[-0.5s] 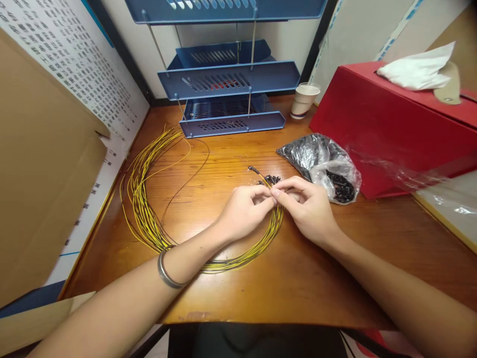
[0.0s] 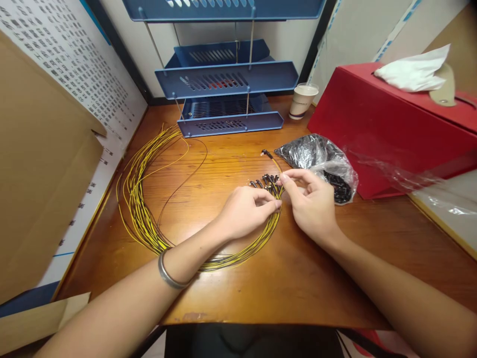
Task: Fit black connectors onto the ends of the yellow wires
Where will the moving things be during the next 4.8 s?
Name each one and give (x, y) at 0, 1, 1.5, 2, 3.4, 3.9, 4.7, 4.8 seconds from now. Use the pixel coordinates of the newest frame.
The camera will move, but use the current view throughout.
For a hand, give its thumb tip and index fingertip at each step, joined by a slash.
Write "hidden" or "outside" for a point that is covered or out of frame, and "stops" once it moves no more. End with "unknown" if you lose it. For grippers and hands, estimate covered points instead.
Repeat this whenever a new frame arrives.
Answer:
yellow and black wire with black connector: (282, 176) (281, 184) (279, 185) (280, 178) (287, 175) (291, 172) (277, 163) (284, 168)
right hand: (280, 176)/(280, 178) (279, 184)/(268, 190) (279, 184)/(265, 184) (283, 178)/(271, 182) (289, 176)/(273, 176) (292, 177)/(279, 175) (281, 190)/(274, 208) (280, 191)/(276, 212)

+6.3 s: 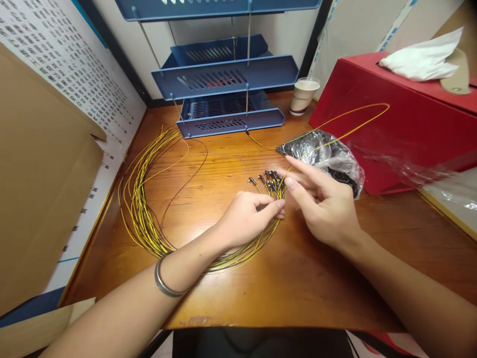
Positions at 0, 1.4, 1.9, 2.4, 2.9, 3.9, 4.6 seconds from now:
yellow and black wire with black connector: (328, 142) (296, 163) (279, 170) (275, 169) stops
left hand: (285, 203)/(285, 219) (293, 216)/(287, 223) (272, 186)/(264, 214) (264, 180)/(256, 209) (259, 176)/(254, 209) (277, 194)/(260, 216) (264, 180)/(255, 215)
right hand: (287, 184)/(280, 166) (300, 173)/(296, 162) (280, 193)/(270, 189) (275, 200)/(271, 199) (276, 200)/(273, 203) (277, 207)/(273, 210) (276, 203)/(274, 209)

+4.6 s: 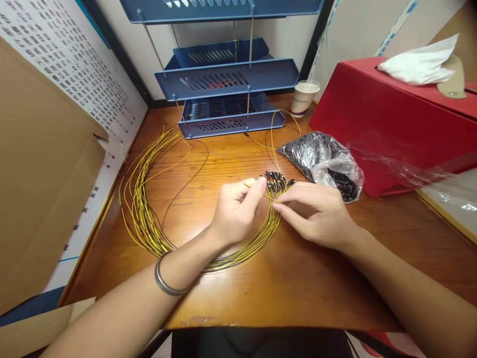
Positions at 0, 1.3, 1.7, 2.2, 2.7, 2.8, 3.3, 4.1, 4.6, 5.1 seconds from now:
yellow and black wire with black connector: (277, 167) (250, 179) (219, 186) (268, 205) (298, 186) (274, 168) (282, 321) (254, 327) (275, 323) (280, 318)
left hand: (266, 180)/(256, 215) (207, 127)/(210, 165) (166, 137)/(171, 150) (285, 218)/(258, 235) (273, 210)/(269, 240) (241, 169)/(277, 212) (273, 184)/(292, 202) (302, 229)/(286, 244) (276, 207)/(275, 203) (273, 210)/(273, 213)
right hand: (277, 204)/(275, 210) (297, 180)/(290, 181) (295, 185)/(290, 185) (283, 201)/(272, 201) (303, 176)/(295, 168) (301, 179)/(293, 171) (276, 226)/(270, 227) (284, 202)/(278, 191) (281, 202)/(272, 192) (280, 208)/(277, 202)

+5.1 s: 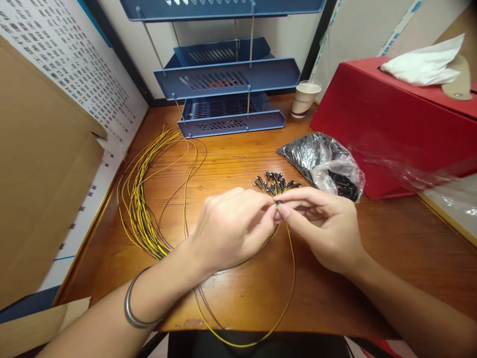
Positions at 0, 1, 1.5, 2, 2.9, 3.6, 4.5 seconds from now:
yellow and black wire with black connector: (276, 323) (278, 277) (282, 258) (244, 176) (247, 181) (233, 181) (231, 178)
left hand: (271, 211)/(271, 214) (234, 169)/(232, 174) (262, 177)/(246, 189) (207, 144)/(203, 166) (246, 165)/(241, 194) (190, 135)/(196, 162) (259, 175)/(245, 222)
right hand: (279, 209)/(275, 203) (278, 203)/(279, 200) (280, 197)/(276, 194) (276, 195)/(272, 193) (267, 205)/(265, 203) (270, 209)/(269, 208) (258, 188)/(256, 190)

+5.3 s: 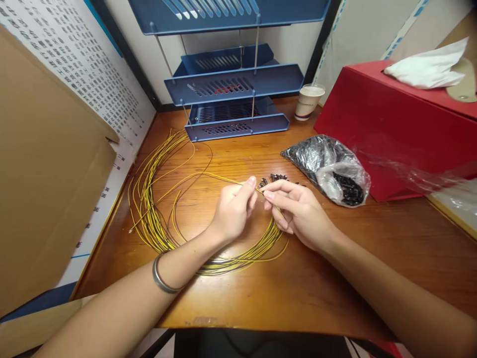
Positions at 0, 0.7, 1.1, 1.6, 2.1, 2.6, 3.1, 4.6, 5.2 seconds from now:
yellow and black wire with black connector: (231, 181) (234, 187) (226, 182) (230, 179) (231, 176) (239, 176) (229, 172) stops
left hand: (260, 173)/(250, 213) (276, 184)/(265, 219) (258, 171)/(256, 208) (262, 169)/(251, 199) (271, 179)/(258, 203) (245, 157)/(234, 181) (272, 186)/(261, 208) (275, 193)/(272, 189) (274, 191)/(270, 188)
right hand: (263, 193)/(263, 194) (267, 198)/(272, 204) (262, 202)/(266, 207) (264, 202)/(267, 207) (266, 201)/(267, 207) (267, 202)/(271, 206) (268, 199)/(270, 204) (275, 192)/(274, 194) (276, 192)/(276, 197)

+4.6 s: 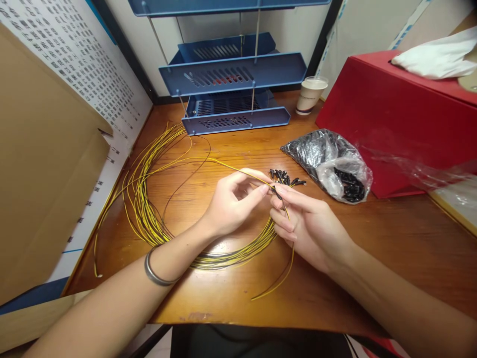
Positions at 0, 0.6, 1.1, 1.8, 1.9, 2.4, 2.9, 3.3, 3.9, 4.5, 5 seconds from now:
yellow and black wire with black connector: (227, 166) (226, 164) (225, 156) (223, 158) (222, 160) (220, 156) (218, 145) (218, 149) (215, 155) (219, 148) (219, 149)
left hand: (273, 189)/(270, 184) (272, 187)/(268, 183) (271, 185)/(267, 184) (273, 185)/(266, 186) (273, 186)/(266, 187) (272, 182)/(263, 189) (250, 167)/(246, 179) (268, 176)/(263, 192) (241, 155)/(241, 172) (268, 181)/(264, 188) (267, 180)/(264, 187)
right hand: (273, 187)/(272, 190) (274, 187)/(274, 192) (269, 189)/(269, 196) (270, 188)/(267, 192) (270, 187)/(269, 194) (266, 191)/(268, 200) (265, 194)/(268, 199) (266, 195)/(270, 198) (263, 197)/(270, 202) (270, 191)/(274, 196) (270, 191)/(273, 196)

